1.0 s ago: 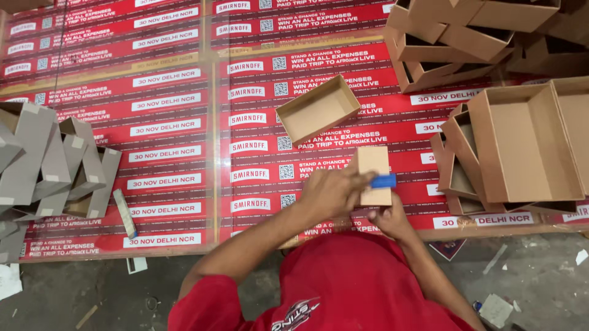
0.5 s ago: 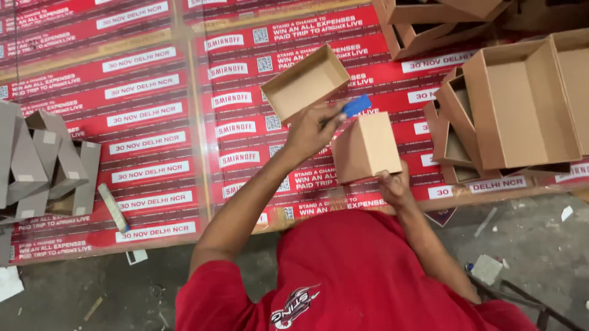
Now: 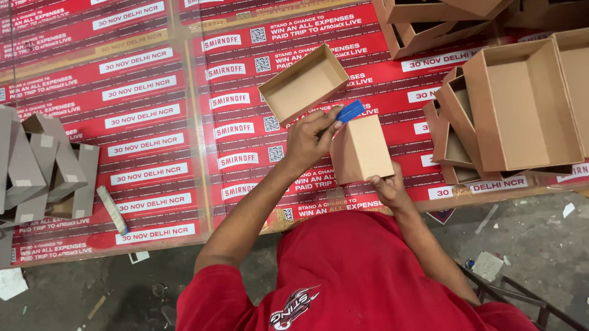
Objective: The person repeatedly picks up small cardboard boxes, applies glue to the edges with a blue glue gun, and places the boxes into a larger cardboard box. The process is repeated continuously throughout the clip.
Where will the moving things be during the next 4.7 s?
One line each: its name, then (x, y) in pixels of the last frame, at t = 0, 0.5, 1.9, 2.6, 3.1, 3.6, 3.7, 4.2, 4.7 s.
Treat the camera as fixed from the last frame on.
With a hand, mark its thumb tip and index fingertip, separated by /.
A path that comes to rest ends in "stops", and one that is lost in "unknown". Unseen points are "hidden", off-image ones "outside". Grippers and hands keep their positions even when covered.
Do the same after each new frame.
blue glue tool: (349, 112) (364, 165) (361, 122) (329, 182) (297, 183) (294, 186) (294, 185) (292, 183) (287, 183)
small brown cardboard box: (362, 150) (366, 147) (358, 135) (370, 151) outside outside outside outside hidden
small brown cardboard box: (304, 83) (304, 83) (304, 83) (304, 83) (304, 83) (304, 83) (304, 83) (304, 83) (313, 95)
left hand: (339, 126)/(341, 107) (347, 169)/(359, 152) (343, 129)/(353, 119) (315, 194)/(325, 177) (288, 198)/(287, 183) (287, 198)/(285, 184) (287, 199)/(284, 185) (286, 194)/(282, 181) (283, 196)/(275, 181)
right hand: (373, 178)/(370, 175) (378, 176)/(371, 174) (357, 180)/(354, 175) (365, 195)/(364, 173) (562, 161)/outside (571, 155)/outside (573, 159)/outside (453, 166)/(465, 137) (343, 107)/(339, 98)

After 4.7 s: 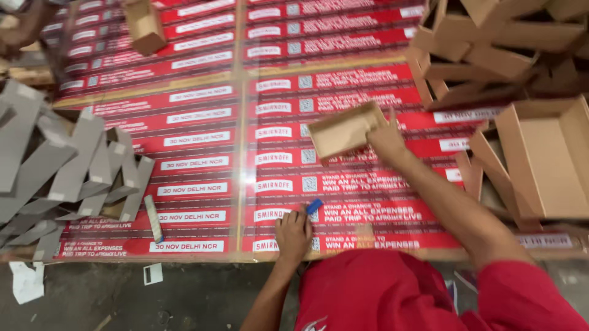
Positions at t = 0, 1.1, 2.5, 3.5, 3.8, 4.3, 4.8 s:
blue glue tool: (313, 207) (309, 151) (327, 138) (308, 109) (350, 155) (354, 135) (349, 130)
small brown cardboard box: (347, 131) (343, 172) (343, 175) (342, 162) (363, 166) (352, 173) (356, 159)
left hand: (308, 218)/(302, 203) (302, 165)/(299, 152) (312, 143)/(318, 131) (305, 120)/(305, 126) (332, 164)/(340, 153) (342, 144)/(349, 128) (337, 138)/(343, 126)
right hand: (374, 145)/(370, 136) (357, 197)/(355, 179) (354, 213)/(353, 203) (359, 201)/(354, 199) (361, 196)/(362, 180) (352, 198)/(352, 176) (359, 189)/(357, 181)

